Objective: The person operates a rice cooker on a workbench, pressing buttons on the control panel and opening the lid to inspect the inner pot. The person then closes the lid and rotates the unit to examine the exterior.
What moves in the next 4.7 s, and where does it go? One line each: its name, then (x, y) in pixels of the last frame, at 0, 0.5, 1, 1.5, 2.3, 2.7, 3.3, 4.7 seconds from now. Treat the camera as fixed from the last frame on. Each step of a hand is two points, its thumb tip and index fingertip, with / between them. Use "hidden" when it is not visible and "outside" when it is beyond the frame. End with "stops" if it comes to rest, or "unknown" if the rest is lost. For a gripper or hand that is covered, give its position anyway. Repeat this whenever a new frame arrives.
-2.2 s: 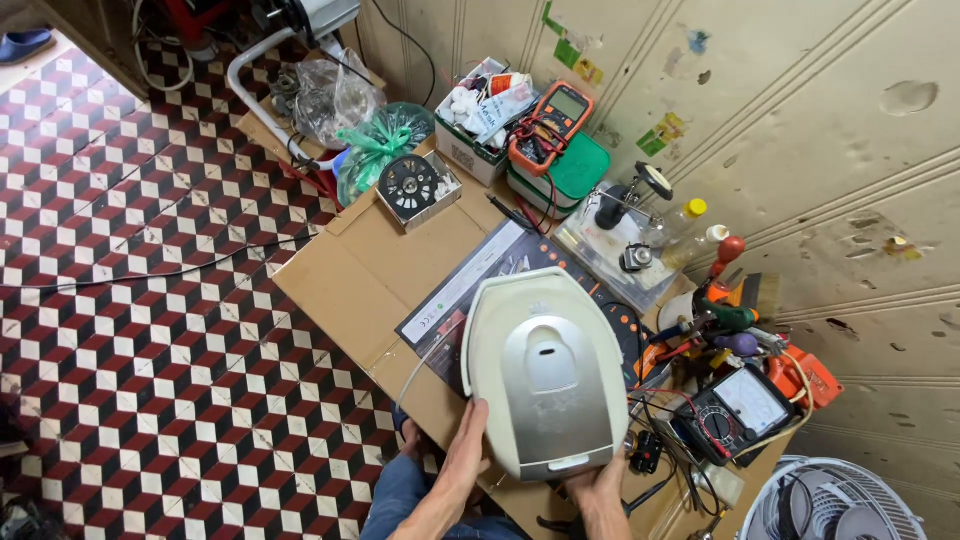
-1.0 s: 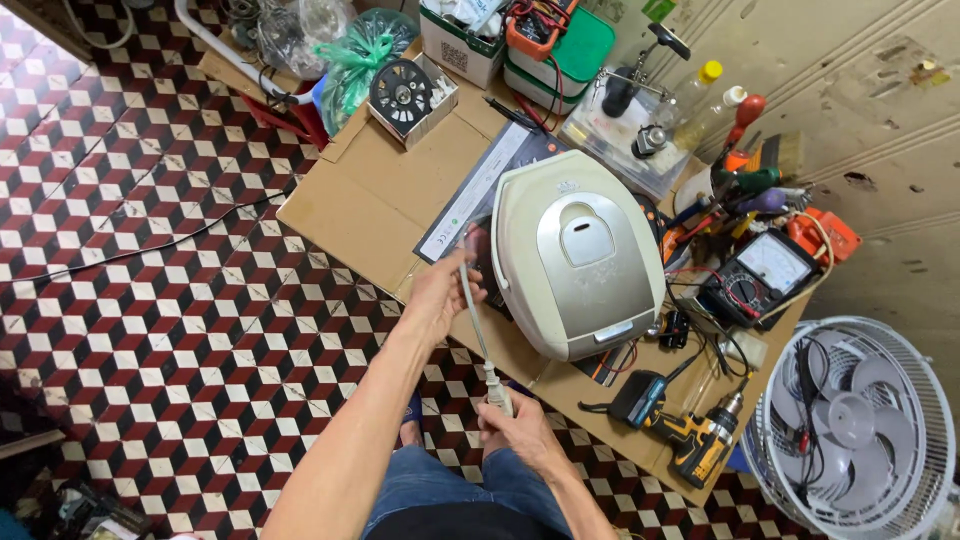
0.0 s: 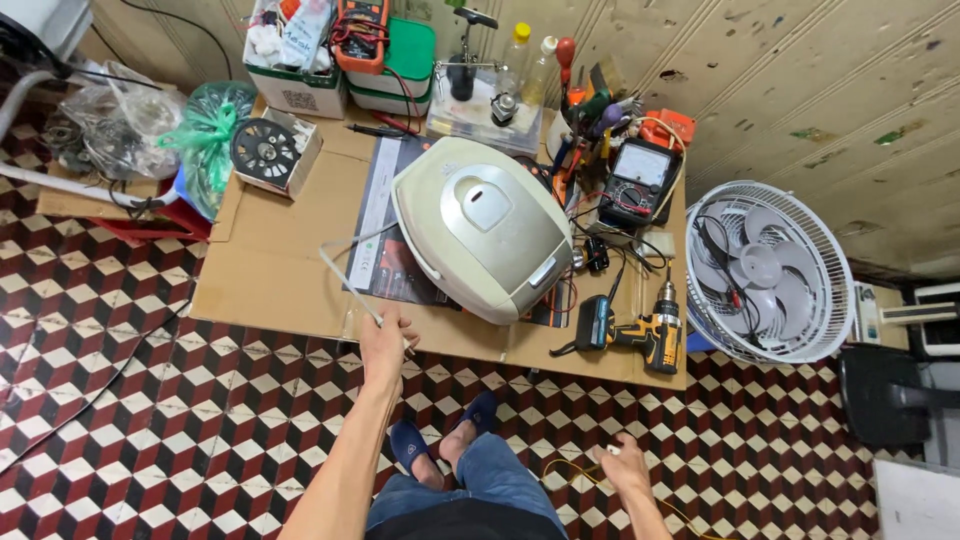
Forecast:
cream and silver rice cooker: (482, 229) (482, 229) (497, 217) (484, 265) (476, 247) (473, 219) (450, 184) (474, 199)
grey power cord with plug: (354, 291) (354, 295) (376, 247) (347, 239) (313, 192) (390, 155) (473, 50) (384, 76)
yellow wire with small socket: (578, 468) (607, 398) hidden hidden hidden hidden hidden hidden
left hand: (392, 309)/(395, 314) (379, 323)/(369, 303) (392, 249)/(403, 248) (393, 221)/(406, 251) (375, 200)/(387, 223) (393, 192)/(389, 197) (495, 82)/(511, 79) (368, 115)/(371, 122)
right hand: (595, 452)/(610, 438) (456, 308)/(456, 307) (466, 194)/(498, 164) (528, 182)/(542, 182) (503, 160)/(490, 190) (479, 127)/(502, 130) (420, 131)/(440, 69) (410, 155)/(419, 132)

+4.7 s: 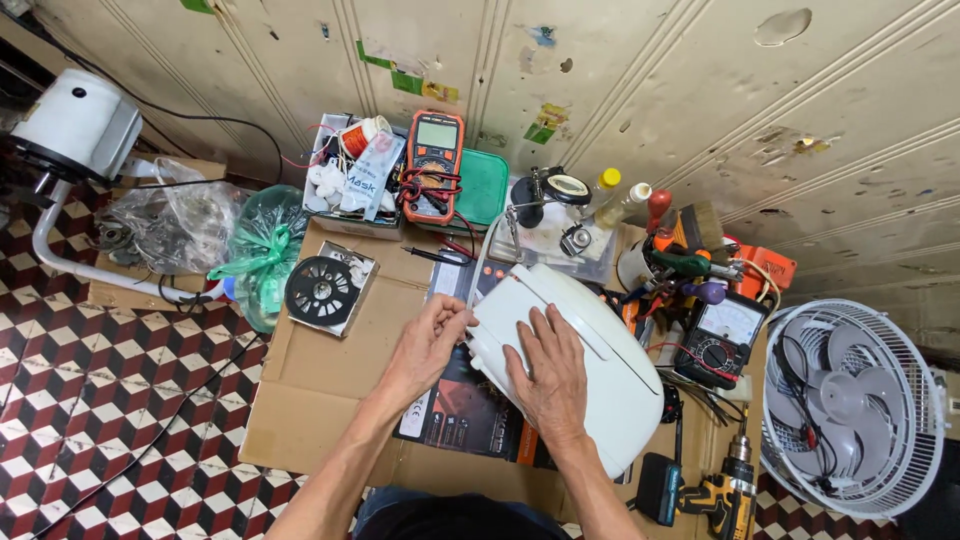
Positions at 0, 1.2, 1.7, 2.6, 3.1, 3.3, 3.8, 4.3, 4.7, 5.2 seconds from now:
cream and silver rice cooker: (567, 364) (571, 373) (575, 369) (566, 370) (569, 371) (569, 371) (573, 369) (555, 370) (533, 404) (504, 438)
grey power cord with plug: (483, 262) (546, 280) (565, 265) (440, 308) (465, 338) (466, 338) (477, 333) (414, 362) stops
left hand: (465, 315)/(466, 315) (547, 294)/(550, 282) (561, 291)/(545, 302) (461, 322)/(461, 307) (452, 364)/(449, 319) (472, 355)/(463, 320) (478, 342)/(466, 321) (496, 366)/(442, 344) (466, 388)/(473, 387) (412, 398)/(454, 391)
right hand: (510, 353)/(521, 325) (511, 352)/(524, 327) (514, 349)/(527, 326) (514, 353)/(524, 328) (514, 352)/(525, 329) (514, 352)/(526, 329) (520, 351)/(531, 328) (655, 315)/(650, 302) (591, 369)/(590, 349) (599, 417)/(580, 418)

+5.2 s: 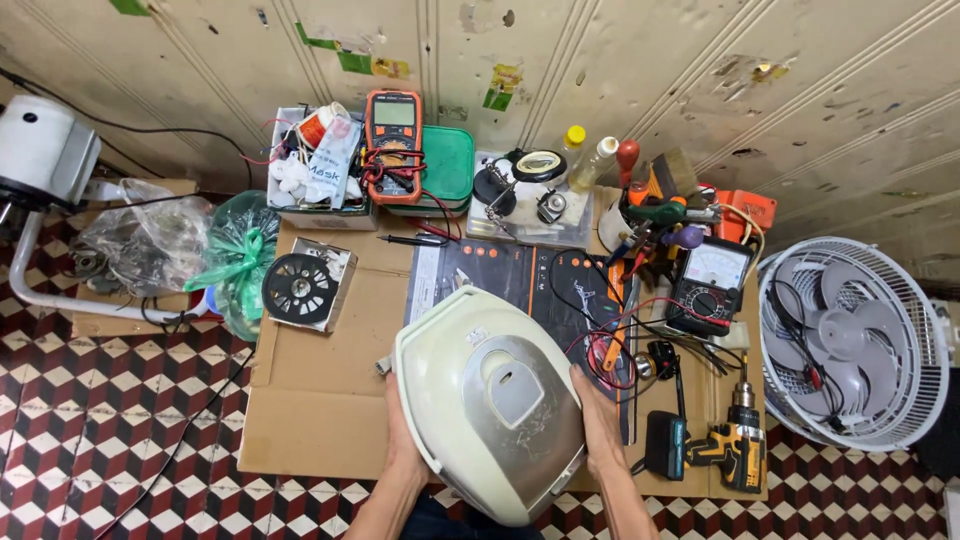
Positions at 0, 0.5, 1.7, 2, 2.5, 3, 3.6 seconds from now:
cream and silver rice cooker: (489, 405) (476, 367) (471, 364) (458, 358) stops
crumpled white tissue: (288, 177) (288, 177) (288, 177) (288, 177) (290, 167) (286, 200) hidden
left hand: (388, 375)/(433, 365) (395, 330)/(424, 328) (362, 335)/(378, 329) (334, 310)/(322, 283) (293, 177)/(279, 166) (263, 200)/(271, 193) (504, 306)/(499, 274)
right hand: (579, 372)/(563, 377) (577, 373)/(562, 364) (513, 401)/(542, 371) (446, 376)/(479, 337) (449, 384)/(482, 345) (440, 378)/(473, 339) (507, 365)/(542, 340)

